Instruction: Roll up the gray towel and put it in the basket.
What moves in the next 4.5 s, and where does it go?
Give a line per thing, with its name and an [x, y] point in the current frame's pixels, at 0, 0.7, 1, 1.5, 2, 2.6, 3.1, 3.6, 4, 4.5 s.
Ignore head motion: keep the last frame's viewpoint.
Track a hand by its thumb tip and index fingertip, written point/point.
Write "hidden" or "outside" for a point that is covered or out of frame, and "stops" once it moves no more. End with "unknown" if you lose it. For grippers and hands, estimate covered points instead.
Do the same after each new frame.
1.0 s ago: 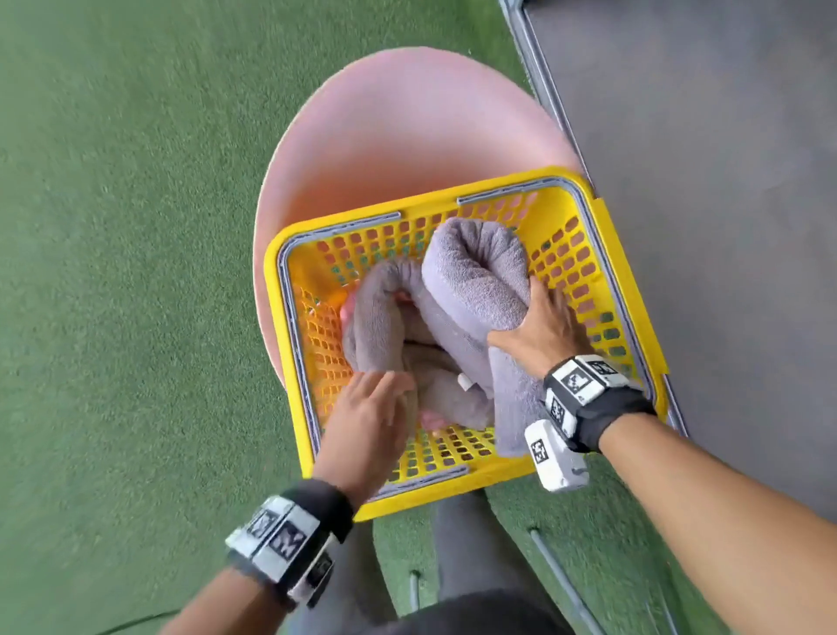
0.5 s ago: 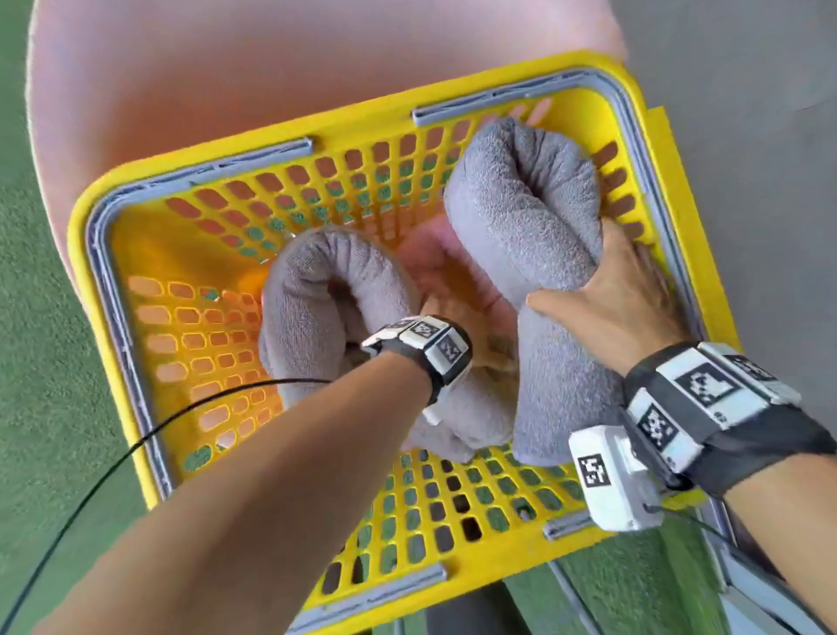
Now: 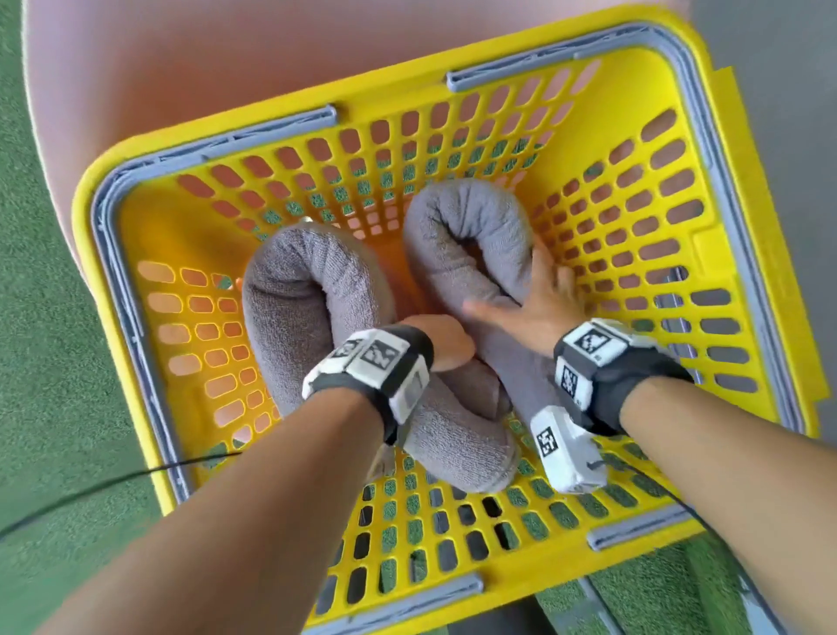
rolled gray towel: [487, 281] [513, 288] [444, 261] [444, 261] [444, 261] [444, 261] [444, 261] [444, 261] [444, 261] hidden
rolled gray towel: [333, 314] [333, 314] [373, 345] [425, 324] [534, 276] [534, 276] [534, 276] [534, 276] [534, 276] [536, 291]
rolled brownish-gray towel: [433, 401] [433, 401] [433, 401] [433, 401] [379, 362] [349, 328] [342, 327] [355, 333] [343, 326] [343, 326]
left hand: [468, 322]/[455, 338] [507, 302]/[438, 294] [355, 314]/[313, 311] [403, 344]/[355, 335] [394, 362]/[378, 374] [338, 352]/[301, 345] [349, 312]/[364, 338] [375, 321]/[400, 340] [483, 332]/[460, 340] [540, 326]/[489, 297]
right hand: [469, 300]/[539, 243] [538, 290]/[581, 251] [414, 314]/[447, 302] [472, 325]/[498, 291] [418, 332]/[425, 293] [389, 341]/[414, 325] [352, 336]/[404, 307] [403, 336]/[422, 303] [563, 283]/[569, 260] [555, 299]/[600, 260]

